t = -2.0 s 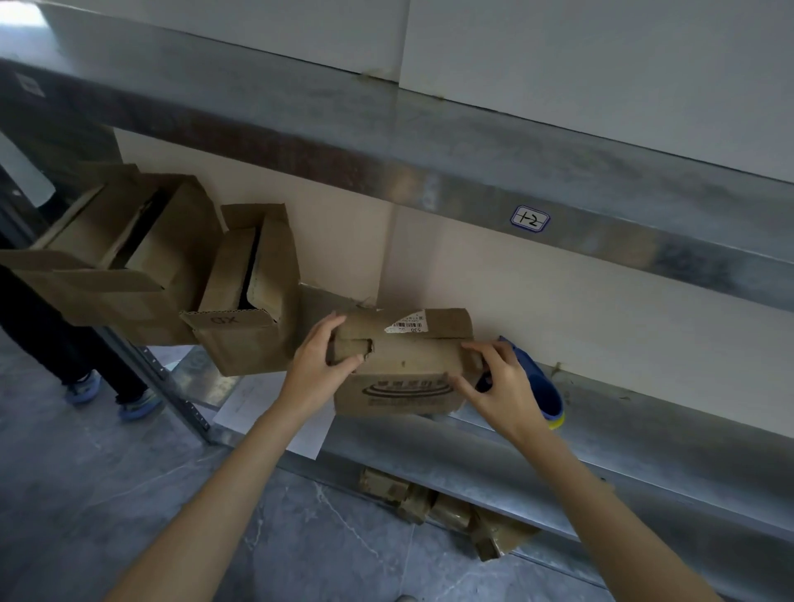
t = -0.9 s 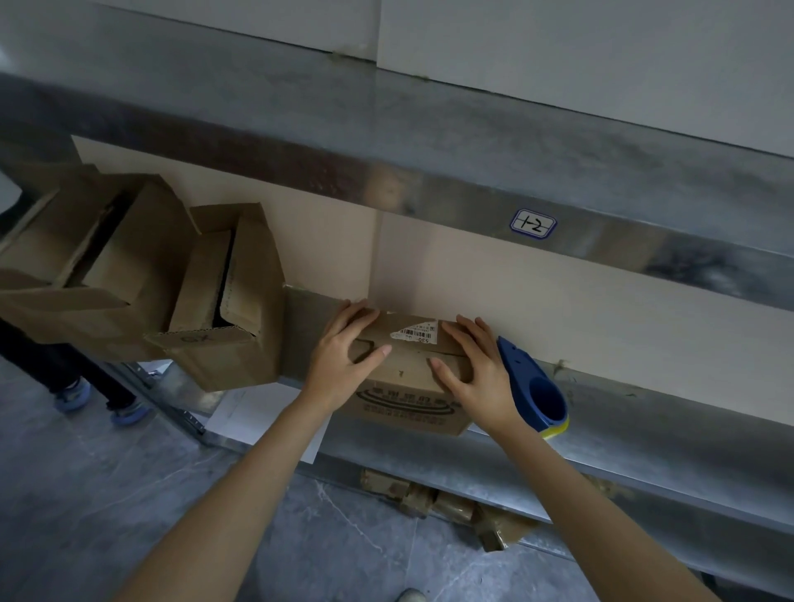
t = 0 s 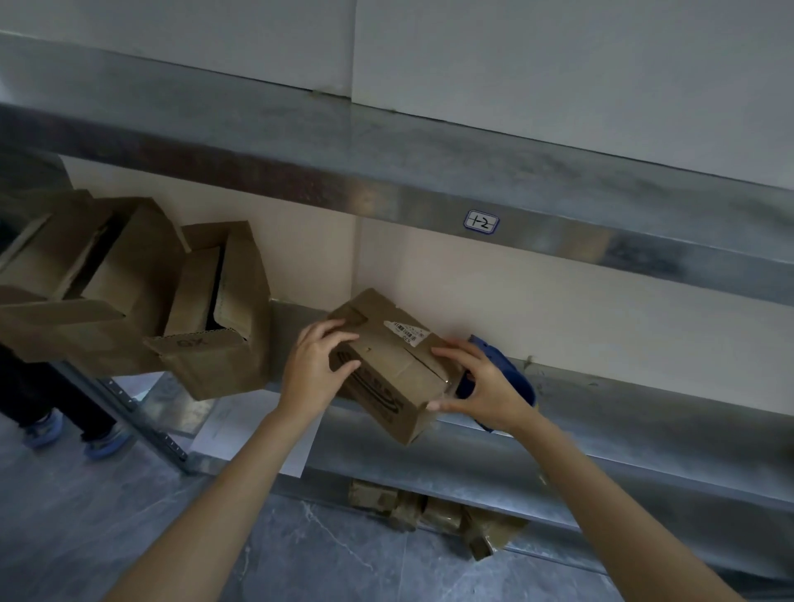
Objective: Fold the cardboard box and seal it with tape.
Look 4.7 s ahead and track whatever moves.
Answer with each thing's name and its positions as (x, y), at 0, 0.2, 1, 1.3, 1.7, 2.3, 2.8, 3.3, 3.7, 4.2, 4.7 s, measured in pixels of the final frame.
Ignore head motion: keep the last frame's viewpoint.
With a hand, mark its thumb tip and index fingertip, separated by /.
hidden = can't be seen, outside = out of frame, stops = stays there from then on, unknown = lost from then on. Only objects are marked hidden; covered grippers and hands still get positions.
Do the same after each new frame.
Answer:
blue tape dispenser: (506, 376) (506, 376) (495, 383) (482, 382) (485, 382) (487, 380) (497, 351) (433, 410) (431, 422) (464, 416) (466, 430)
left hand: (356, 362)/(355, 334) (363, 362)/(357, 333) (365, 366)/(349, 324) (351, 369)/(332, 335) (352, 371)/(334, 336) (348, 365)/(332, 332) (366, 342)/(358, 315) (378, 366)/(409, 351) (374, 382)/(404, 372) (363, 378)/(374, 362) (365, 396)/(384, 378)
right hand: (429, 404)/(431, 351) (422, 408)/(432, 353) (455, 368)/(459, 347) (482, 389)/(496, 354) (477, 394)/(485, 348) (485, 393)/(483, 337) (488, 362)/(479, 330) (424, 434)/(400, 402) (424, 447)/(398, 414) (457, 440)/(430, 409) (458, 450)/(433, 419)

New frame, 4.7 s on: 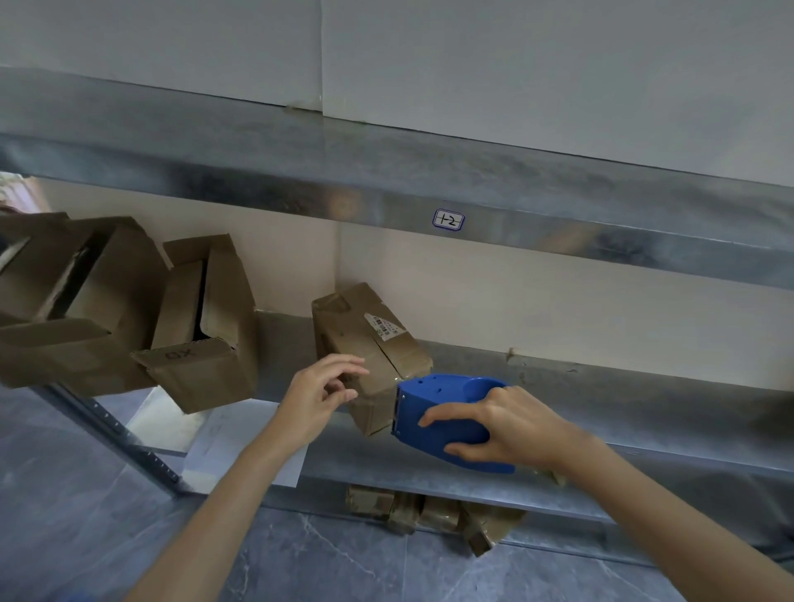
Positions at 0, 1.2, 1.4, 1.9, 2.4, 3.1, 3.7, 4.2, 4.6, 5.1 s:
small cardboard box with white barcode label: (371, 353) (371, 353) (371, 353) (371, 353) (371, 353) (371, 353) (371, 353) (370, 330) (348, 336) (346, 332)
blue tape dispenser: (452, 418) (454, 413) (452, 411) (451, 403) (450, 402) (449, 403) (447, 394) (443, 397) (408, 402) (416, 394)
left hand: (354, 394)/(370, 375) (359, 383)/(365, 369) (360, 391)/(363, 370) (356, 383)/(362, 372) (364, 392)/(366, 373) (370, 392)/(368, 374) (389, 407)/(375, 369) (378, 403)/(369, 357) (354, 403)/(348, 354) (347, 405)/(347, 348)
right hand: (445, 436)/(419, 410) (445, 428)/(421, 401) (444, 426)/(421, 400) (443, 416)/(421, 392) (442, 416)/(419, 392) (438, 414)/(418, 388) (434, 403)/(414, 380) (428, 413)/(405, 388) (395, 419)/(371, 395) (411, 411)/(384, 391)

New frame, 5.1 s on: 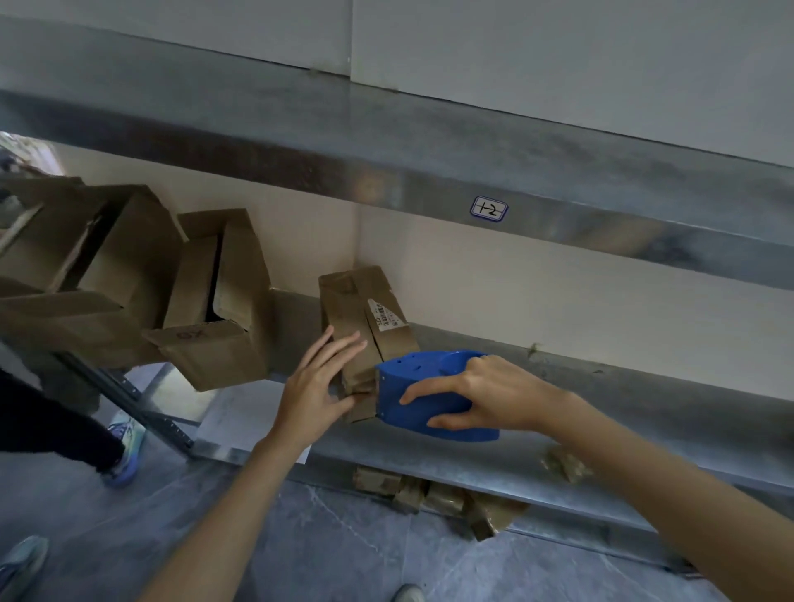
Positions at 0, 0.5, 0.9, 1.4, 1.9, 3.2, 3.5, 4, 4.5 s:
blue tape dispenser: (435, 393) (471, 381) (513, 380) (511, 374) (488, 363) (470, 355) (471, 355) (483, 348) (483, 348)
left hand: (360, 395)/(364, 337) (369, 394)/(358, 333) (367, 393)/(357, 334) (369, 392)/(358, 333) (368, 393)/(358, 333) (371, 392)/(357, 332) (372, 392)/(358, 332) (374, 387)/(351, 337) (374, 384)/(354, 339)
right hand: (428, 411)/(401, 387) (466, 403)/(440, 383) (505, 397)/(479, 375) (505, 391)/(477, 370) (475, 378)/(452, 355) (458, 369)/(453, 338) (459, 368)/(458, 329) (422, 382)/(418, 324) (398, 380)/(393, 333)

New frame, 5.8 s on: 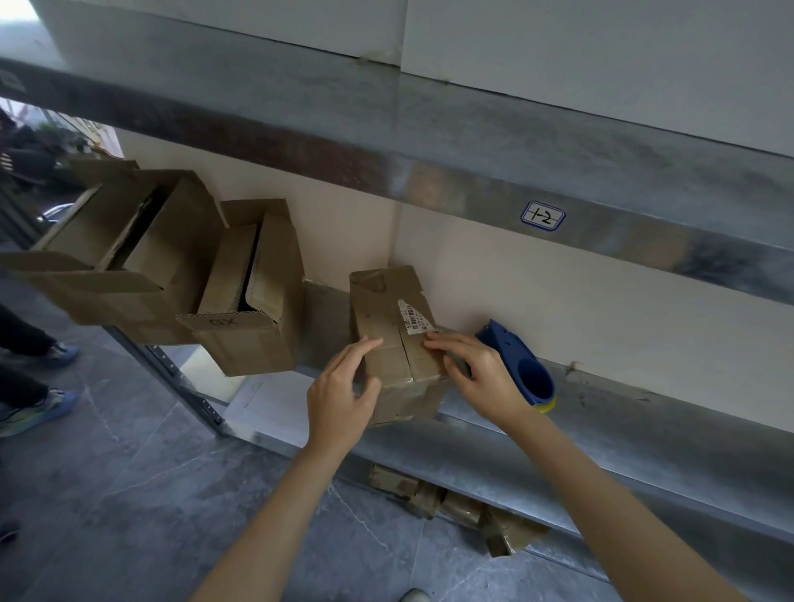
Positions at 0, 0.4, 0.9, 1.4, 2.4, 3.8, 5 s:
small cardboard box with white barcode label: (397, 345) (398, 346) (397, 347) (398, 347) (396, 356) (410, 356) (410, 355)
left hand: (370, 375)/(382, 341) (365, 378)/(380, 341) (371, 376)/(378, 344) (377, 365)/(378, 341) (377, 374)/(337, 333) (384, 333)/(365, 290) (394, 365)/(373, 314)
right hand: (450, 357)/(428, 340) (462, 365)/(426, 334) (441, 355)/(432, 330) (435, 357)/(428, 333) (415, 362)/(415, 332) (431, 336)/(454, 295) (431, 336)/(442, 309)

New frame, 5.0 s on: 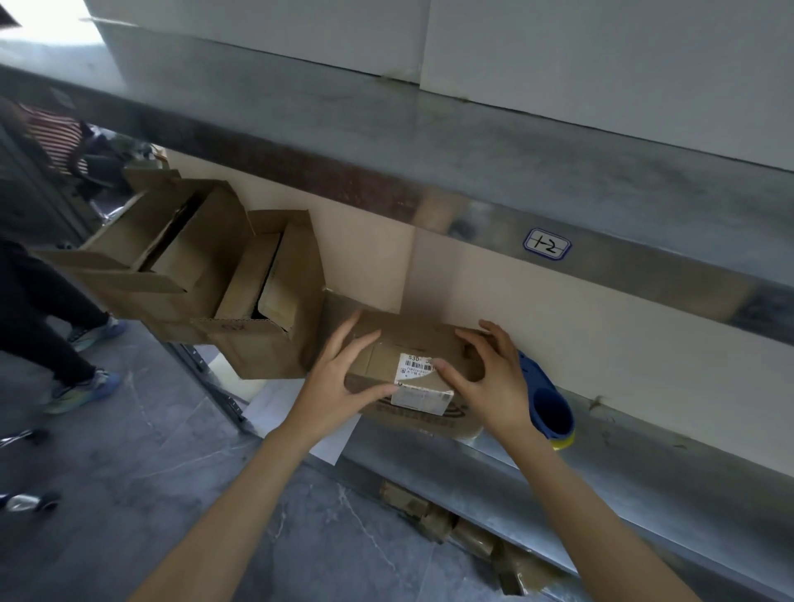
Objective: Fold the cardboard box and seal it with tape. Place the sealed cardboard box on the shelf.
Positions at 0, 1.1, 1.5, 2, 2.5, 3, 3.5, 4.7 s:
small cardboard box with white barcode label: (416, 375) (418, 373) (424, 371) (454, 357) (601, 403) outside outside outside
left hand: (396, 385)/(382, 330) (392, 389)/(376, 327) (381, 385)/(369, 326) (400, 361)/(391, 284) (535, 397)/(546, 300) outside outside outside
right hand: (438, 357)/(454, 329) (448, 382)/(467, 339) (440, 396)/(482, 348) (449, 395)/(526, 346) (621, 470)/(738, 437) outside outside outside

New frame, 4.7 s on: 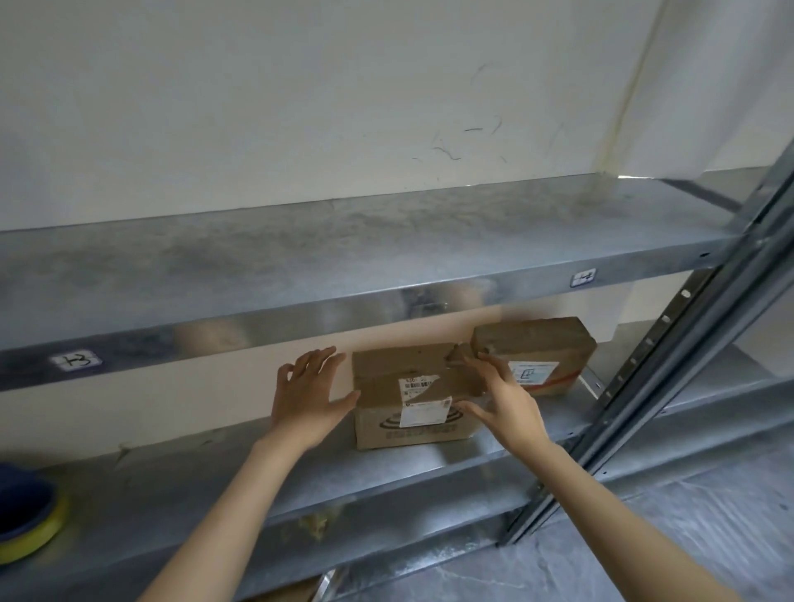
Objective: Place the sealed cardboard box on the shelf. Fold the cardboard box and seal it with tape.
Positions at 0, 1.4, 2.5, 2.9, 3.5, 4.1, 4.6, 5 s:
left hand: (355, 385)/(341, 351) (343, 423)/(319, 385) outside outside outside outside outside outside
right hand: (457, 404)/(468, 359) (464, 395)/(464, 360) outside/(9, 402) outside outside outside outside outside

